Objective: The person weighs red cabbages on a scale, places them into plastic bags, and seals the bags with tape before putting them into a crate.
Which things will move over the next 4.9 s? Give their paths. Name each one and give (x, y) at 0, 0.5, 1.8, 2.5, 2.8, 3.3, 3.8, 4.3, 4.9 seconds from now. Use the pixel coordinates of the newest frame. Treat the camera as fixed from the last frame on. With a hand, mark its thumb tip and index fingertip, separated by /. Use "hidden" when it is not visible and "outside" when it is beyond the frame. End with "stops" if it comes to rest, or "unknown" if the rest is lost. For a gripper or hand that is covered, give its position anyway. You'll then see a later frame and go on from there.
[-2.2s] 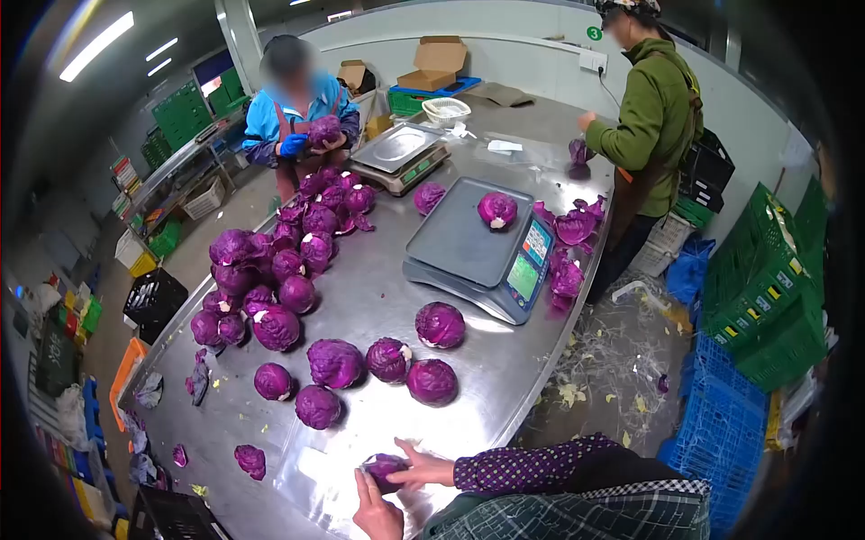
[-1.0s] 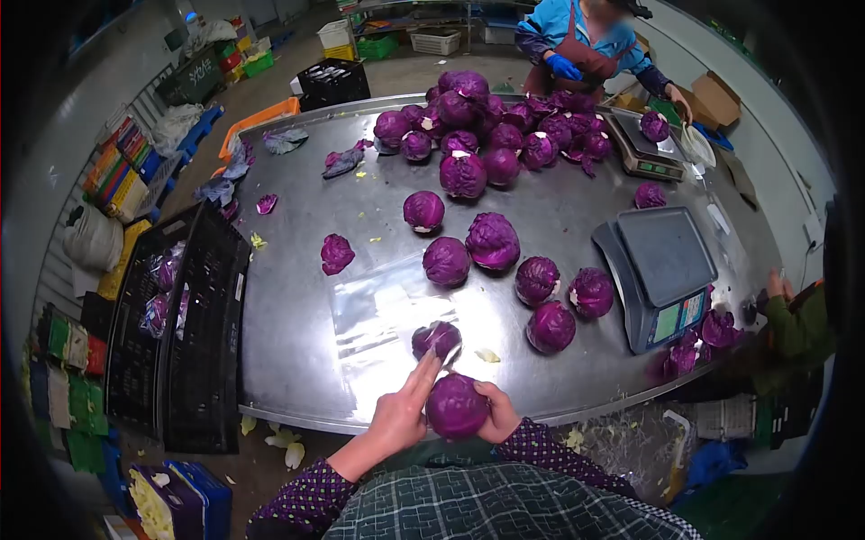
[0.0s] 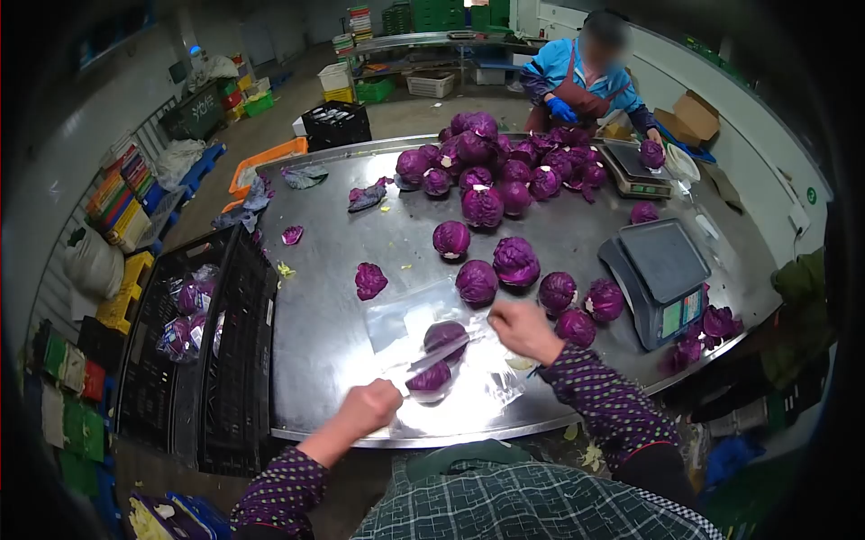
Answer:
small red cabbage: (446, 339) (466, 372) (479, 405) (480, 408) (481, 400) (485, 400) (489, 410) (467, 325) (162, 291)
round red cabbage: (428, 377) (415, 384) (435, 415) (436, 414) (432, 411) (437, 412) (444, 421) (398, 377) (142, 330)
clear plastic bag: (443, 362) (438, 379) (465, 451) (457, 416) (455, 406) (460, 410) (466, 417) (434, 348) (151, 307)
left hand: (397, 403)/(391, 399) (374, 353)/(367, 358) (415, 531)/(419, 526) (396, 412)/(405, 418) (386, 378)/(393, 400) (405, 389)/(408, 401) (466, 437)/(467, 402) (351, 339)/(385, 342) (124, 318)/(135, 314)
right hand: (493, 316)/(496, 317) (512, 326)/(514, 325) (597, 522)/(588, 513) (507, 397)/(514, 375) (512, 367)/(521, 362) (501, 371)/(512, 365) (484, 416)/(481, 396) (492, 284)/(457, 311) (415, 320)/(413, 321)

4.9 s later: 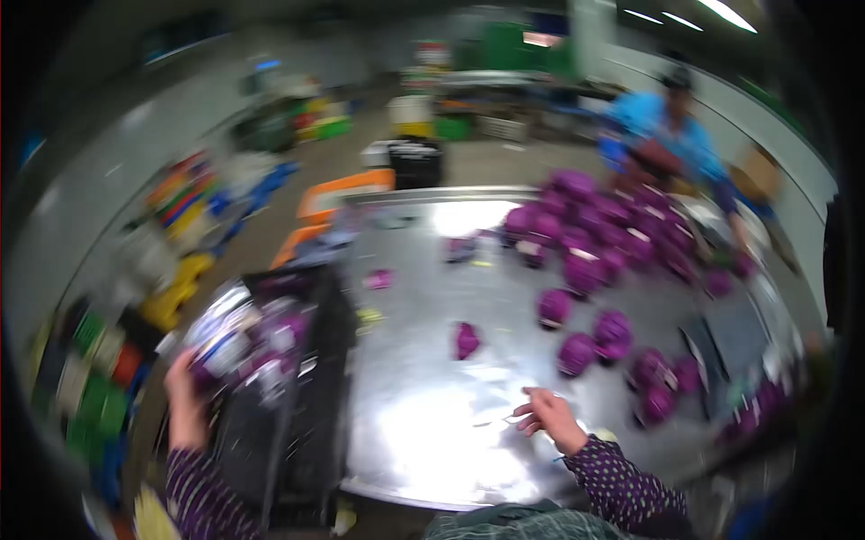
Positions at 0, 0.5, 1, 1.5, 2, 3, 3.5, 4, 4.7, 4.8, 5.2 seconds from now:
small smooth red cabbage: (531, 251) (531, 251) (531, 251) (540, 245) (549, 269) (548, 276) (546, 278) (571, 271) (767, 367) (777, 348) (766, 334)
small wrinkled red cabbage: hidden (530, 209) (530, 209) (530, 209) (530, 209) (543, 222) (588, 213) (734, 337) stops
left hand: (190, 347)/(204, 344) (223, 370)/(202, 365) (502, 280)/(480, 270) (550, 254)/(525, 237) (559, 281)/(538, 260) (557, 285)/(538, 262) (556, 288)/(536, 265) (577, 279)/(563, 262) (537, 465)/(540, 441) (540, 466)/(541, 443) (552, 472)/(552, 450)
right hand: (535, 398)/(525, 395) (558, 471)/(554, 476) (565, 455)/(565, 449) (648, 365)/(641, 354) (590, 227)/(592, 214) (530, 227)/(530, 219) (587, 221)/(591, 196) (734, 320)/(754, 301) (760, 369)/(775, 359) (768, 354)/(789, 340) (760, 334)/(771, 309)

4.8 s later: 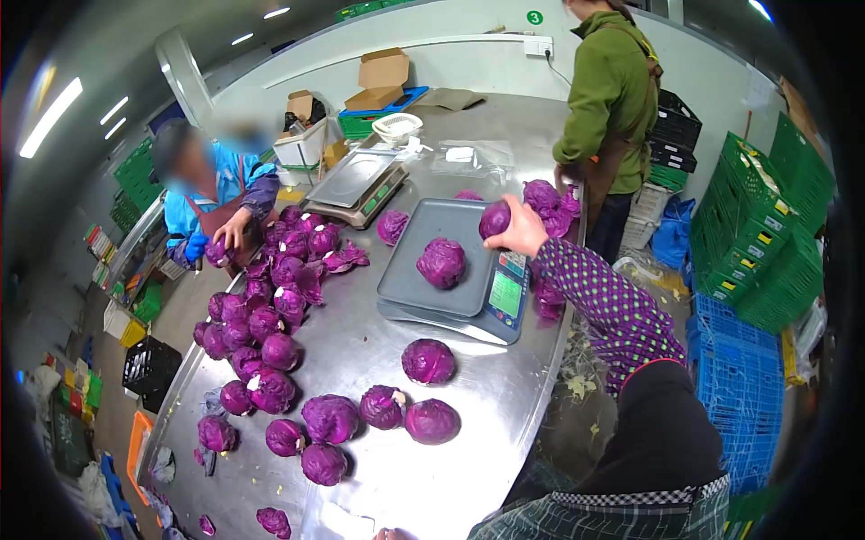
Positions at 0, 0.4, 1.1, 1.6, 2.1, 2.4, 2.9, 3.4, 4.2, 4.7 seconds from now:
small smooth red cabbage: (496, 221) (471, 221) (478, 225) (478, 225) (478, 225) (478, 225) (478, 223) (420, 406) outside outside
small wrinkled red cabbage: (441, 263) (441, 263) (436, 510) (445, 535) (440, 521) (414, 538) (365, 518) (365, 518) (365, 518) outside
clear plastic bag: (368, 537) (368, 537) (368, 537) (382, 538) outside outside outside outside outside outside
left hand: outside/(393, 534) outside/(403, 532) (425, 538)/(407, 524) outside/(412, 539) outside outside outside/(345, 528) outside/(349, 522) outside outside
right hand: (488, 247)/(503, 199) (461, 235)/(449, 200) (432, 497)/(414, 500) (429, 529)/(422, 536) (419, 517)/(415, 508) outside/(409, 516) (464, 233)/(459, 201) (403, 408)/(390, 379) outside outside

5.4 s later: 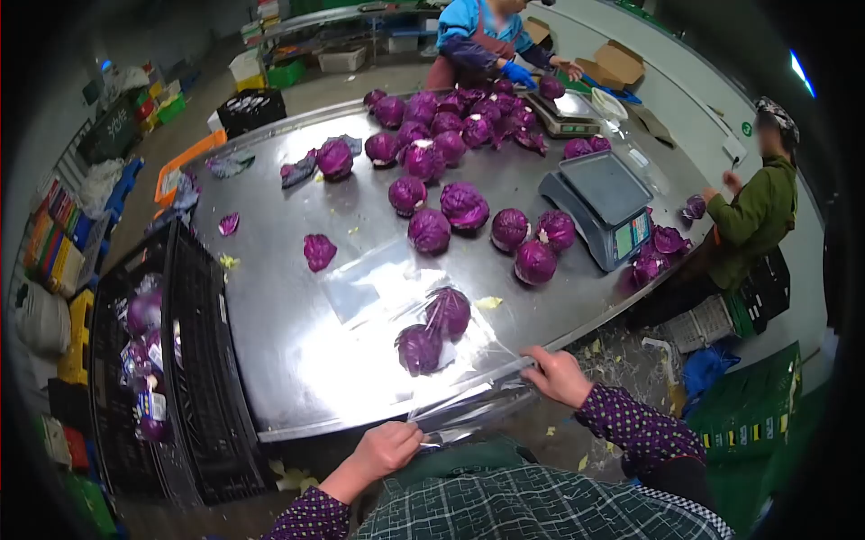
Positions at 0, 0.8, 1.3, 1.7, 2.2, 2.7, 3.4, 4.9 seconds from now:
small wrinkled red cabbage: (447, 313) (447, 313) (447, 313) (447, 313) (455, 330) (461, 332) (455, 331) hidden
clear plastic bag: (453, 362) (458, 378) (452, 375) (451, 376) (449, 361) (441, 347) (436, 349) hidden
left hand: (419, 438)/(418, 433) (430, 448)/(419, 446) (439, 442)/(426, 442) (423, 453)/(412, 447) (419, 398)/(419, 394) (383, 341)/(391, 360) (434, 351)/(409, 345) (201, 287)/(184, 274)
right hand: (527, 376)/(525, 353) (596, 457)/(593, 453) (446, 451)/(451, 439) (633, 406)/(627, 400) (504, 367)/(497, 361) (491, 312)/(495, 305) (451, 321)/(446, 315) (434, 364)/(433, 360)

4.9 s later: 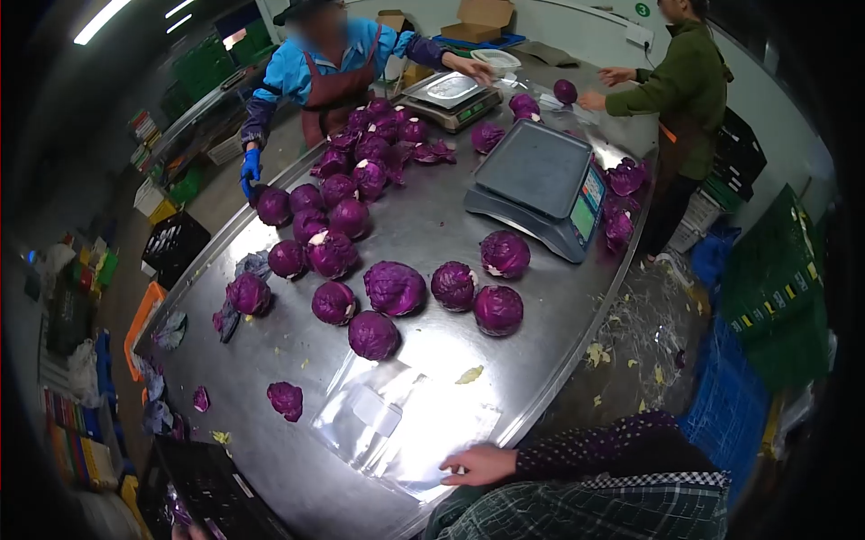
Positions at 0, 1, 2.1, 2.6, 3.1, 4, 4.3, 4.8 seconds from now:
large smooth red cabbage: (350, 219) (350, 219) hidden (532, 167) stops
left hand: (214, 517)/(195, 512) (454, 449)/(440, 442) unknown
right hand: (441, 480)/(440, 466) (492, 256)/(512, 229) unknown

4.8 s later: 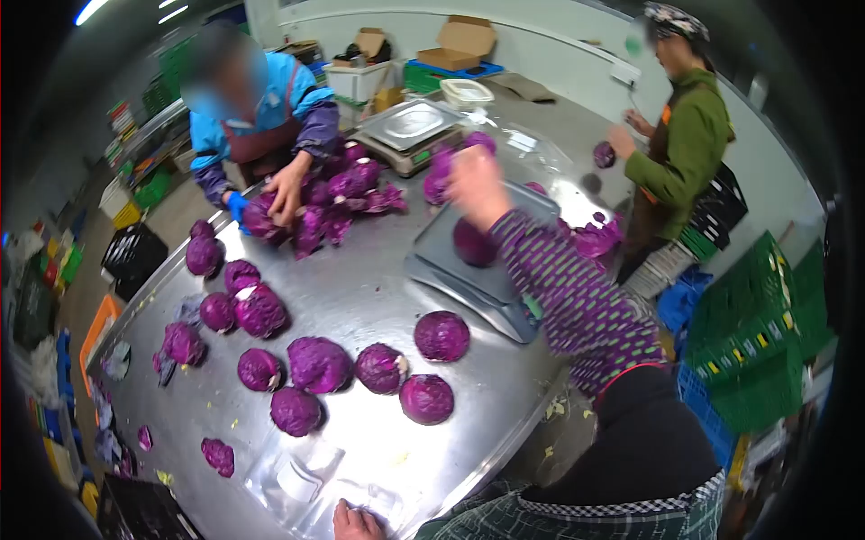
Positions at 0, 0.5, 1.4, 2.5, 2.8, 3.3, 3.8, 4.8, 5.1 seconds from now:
large smooth red cabbage: (476, 240) (476, 240) (486, 234) (310, 521) (328, 523) outside outside outside outside
clear plastic bag: (345, 499) (345, 499) (323, 511) (328, 539) (337, 537) outside outside outside outside
left hand: (367, 514)/(359, 507) (348, 514)/(344, 510) (347, 531)/(343, 522) outside outside outside outside outside outside
right hand: (452, 169)/(449, 165) (374, 450)/(360, 445) (485, 214)/(483, 209) (340, 509)/(325, 493) (337, 518)/(323, 501) (309, 527)/(298, 520) outside (538, 518)/(535, 510) outside

